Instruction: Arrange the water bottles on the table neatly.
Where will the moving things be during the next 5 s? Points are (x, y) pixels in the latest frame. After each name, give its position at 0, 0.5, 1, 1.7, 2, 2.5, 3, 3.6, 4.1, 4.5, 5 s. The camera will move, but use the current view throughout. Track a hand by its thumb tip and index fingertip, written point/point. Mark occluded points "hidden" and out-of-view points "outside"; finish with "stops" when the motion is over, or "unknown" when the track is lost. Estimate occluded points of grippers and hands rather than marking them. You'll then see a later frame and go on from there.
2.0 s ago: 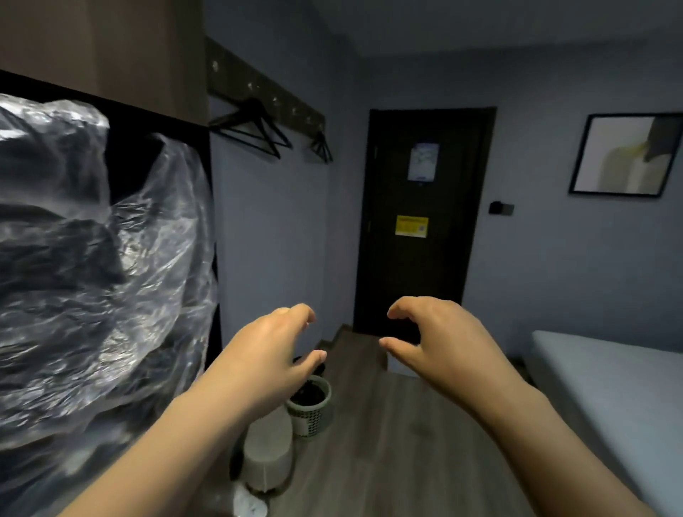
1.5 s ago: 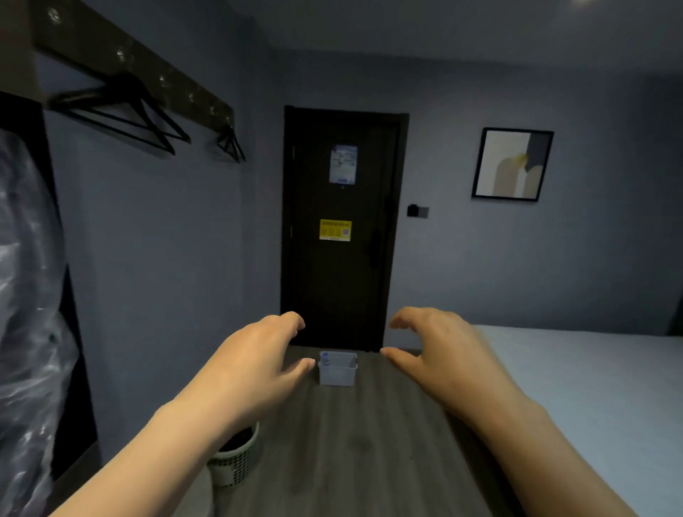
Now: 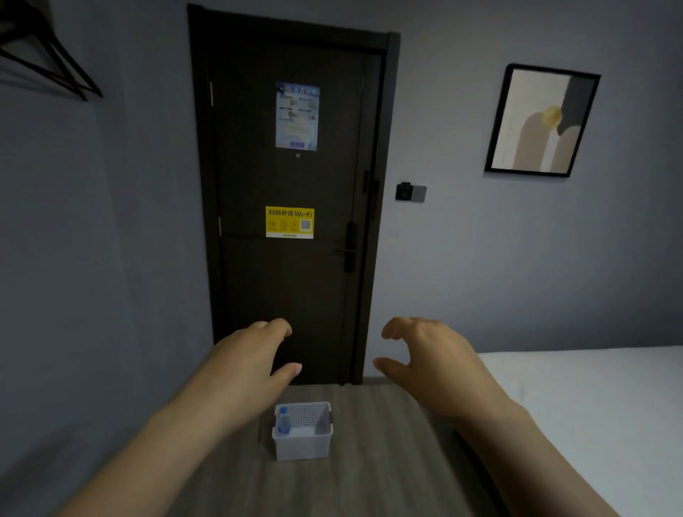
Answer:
blue-capped water bottle: (284, 421) (284, 421) (284, 421) (284, 421) (284, 421) (284, 421) (284, 421) (284, 420) (290, 387) (280, 330) (272, 257)
left hand: (307, 357)/(301, 317) (300, 281)/(295, 264) (276, 266)/(274, 258) (275, 300)/(270, 300) (270, 328)/(266, 328) (260, 371)/(255, 370) (261, 406)/(257, 405) (259, 414)/(256, 414) (265, 380)/(262, 381) (261, 326)/(260, 329) (254, 264)/(252, 262)
right hand: (369, 355)/(373, 326) (335, 287)/(338, 276) (303, 278)/(306, 272) (303, 299)/(304, 297) (299, 320)/(300, 319) (288, 363)/(290, 361) (283, 397)/(285, 394) (281, 410)/(282, 405) (285, 376)/(289, 373) (279, 318)/(281, 312) (271, 244)/(275, 241)

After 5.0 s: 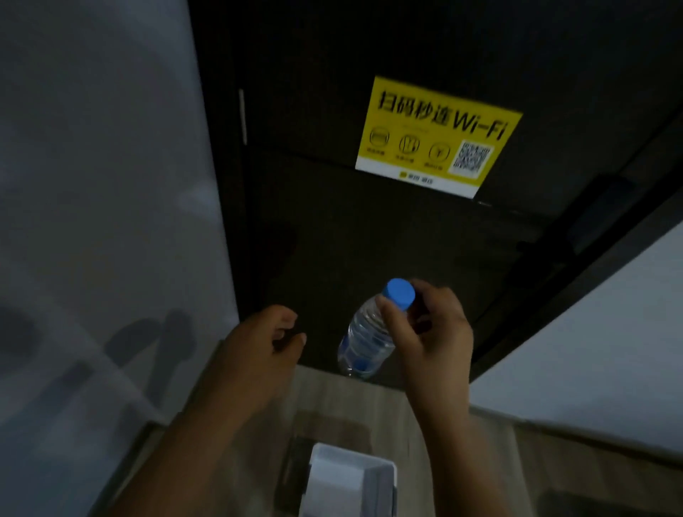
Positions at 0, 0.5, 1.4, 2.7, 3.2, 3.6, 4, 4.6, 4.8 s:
blue-capped water bottle: (372, 333) (411, 242) hidden hidden hidden hidden hidden hidden hidden
left hand: (304, 332)/(299, 313) (286, 248)/(281, 227) unknown
right hand: (384, 306)/(400, 286) (483, 118)/(446, 105) unknown

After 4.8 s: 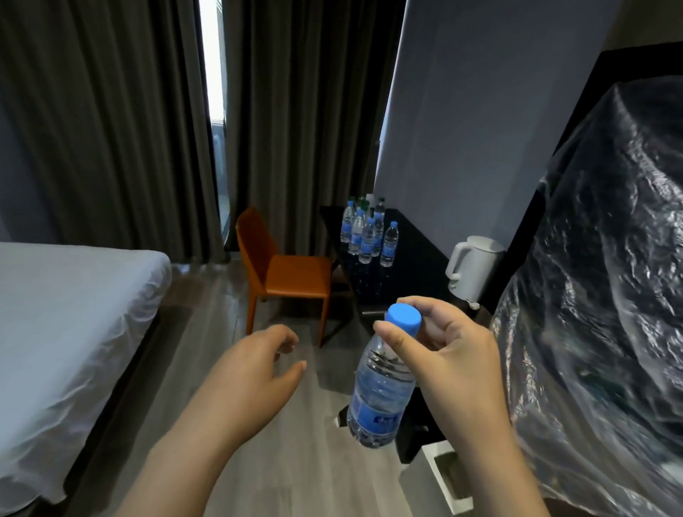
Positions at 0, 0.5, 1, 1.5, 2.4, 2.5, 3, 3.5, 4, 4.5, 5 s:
blue-capped water bottle: (384, 379) (354, 269) (345, 237) (331, 218) (366, 236) (367, 239) (372, 245) (373, 246) (371, 246) (371, 246) hidden
left hand: (308, 353)/(306, 330) (311, 265)/(310, 257) (315, 233)/(315, 229) (312, 217)/(314, 215) (337, 226)/(337, 228) (339, 227)/(340, 228) (345, 228)/(346, 230) (346, 230)/(348, 231) (347, 223)/(348, 223) (340, 200)/(343, 199) (333, 188)/(337, 186)
right hand: (378, 332)/(393, 310) (349, 249)/(359, 242) (342, 223)/(353, 217) (332, 214)/(336, 209) (366, 235)/(369, 231) (369, 238)/(373, 234) (374, 244)/(380, 240) (375, 244)/(381, 242) (368, 226)/(371, 223) (357, 203)/(360, 201) (348, 191)/(352, 192)

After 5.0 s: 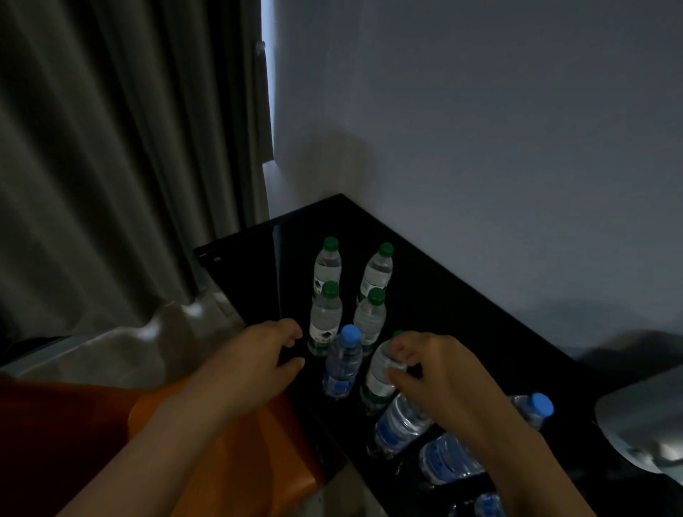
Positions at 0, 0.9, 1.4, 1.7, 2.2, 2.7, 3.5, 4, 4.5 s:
green-capped water bottle: (327, 271) (327, 271) (328, 271) (328, 274) (327, 274) (336, 226) (371, 200) stops
green-capped water bottle: (376, 275) (376, 275) (376, 275) (375, 277) (376, 278) (378, 250) (395, 229) (401, 226) (400, 220)
left hand: (307, 355)/(308, 327) (325, 253)/(324, 238) (331, 248)/(343, 226) (329, 247)/(343, 233) (334, 249)/(335, 240) (344, 203)/(345, 195) (379, 179)/(380, 172) stops
right hand: (383, 367)/(389, 353) (393, 256)/(393, 251) (392, 260)/(393, 248) (383, 254)/(386, 231) (384, 255)/(385, 250) (385, 224)/(397, 226) (402, 204)/(408, 206) (407, 204)/(413, 206) (406, 198)/(417, 200)

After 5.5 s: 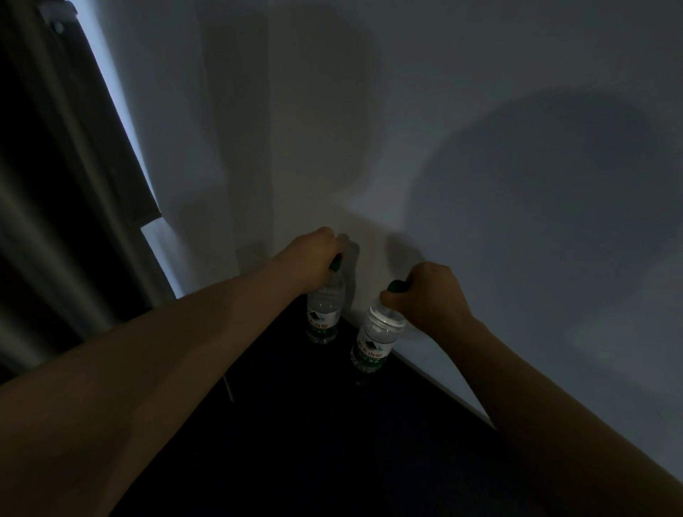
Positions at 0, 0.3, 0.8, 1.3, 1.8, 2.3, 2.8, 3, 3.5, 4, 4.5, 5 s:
green-capped water bottle: (326, 303) (319, 296) (323, 292) stops
green-capped water bottle: (379, 330) (373, 329) (365, 325) (364, 306) (359, 309) stops
left hand: (333, 273)/(340, 253) (321, 263)/(333, 245) (327, 256)/(337, 238) (328, 255)/(340, 238) (328, 255)/(341, 237) (326, 253)/(343, 234) (328, 256)/(340, 233) (320, 287)/(326, 270) outside/(303, 495) unknown
right hand: (387, 293)/(416, 296) (380, 291)/(406, 294) (371, 286)/(398, 288) (367, 268)/(393, 271) (360, 268)/(385, 272) (364, 273)/(385, 275) (373, 322)/(389, 308) (377, 351)/(389, 330) outside unknown

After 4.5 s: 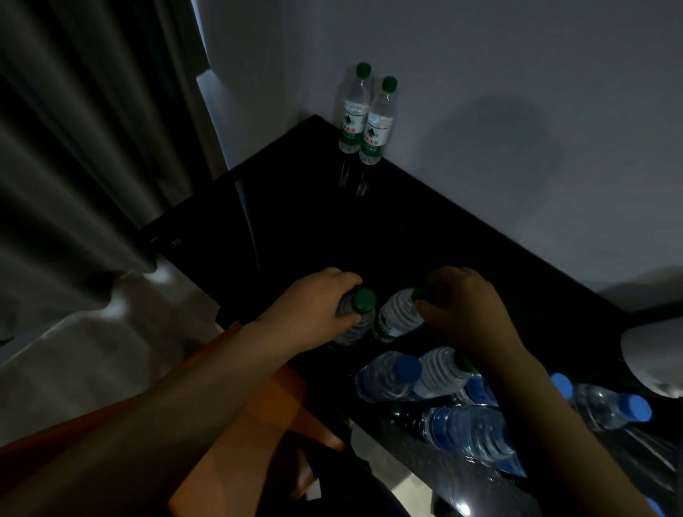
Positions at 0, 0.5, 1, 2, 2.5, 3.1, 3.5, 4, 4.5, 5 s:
green-capped water bottle: (355, 316) (354, 319) (343, 297) (348, 195) (350, 180) (346, 173) (347, 176) (365, 182) (414, 180) (437, 159)
green-capped water bottle: (400, 313) (401, 313) (410, 297) (408, 155) (403, 137) (400, 137) (399, 139) (405, 133) stops
left hand: (363, 312)/(366, 271) (368, 310)/(379, 278) (361, 278)/(361, 261) (361, 162)/(365, 144) (361, 146)/(365, 129) (359, 141)/(366, 122) (358, 145)/(364, 124) (383, 150)/(386, 137) (437, 153)/(435, 145) (456, 136)/(454, 128)
right hand: (417, 300)/(427, 276) (406, 305)/(419, 291) (426, 276)/(431, 270) (423, 121)/(423, 118) (417, 102)/(418, 101) (413, 106)/(413, 107) (410, 108)/(416, 98) (435, 174)/(440, 171) (474, 219)/(477, 215) (492, 222)/(493, 220)

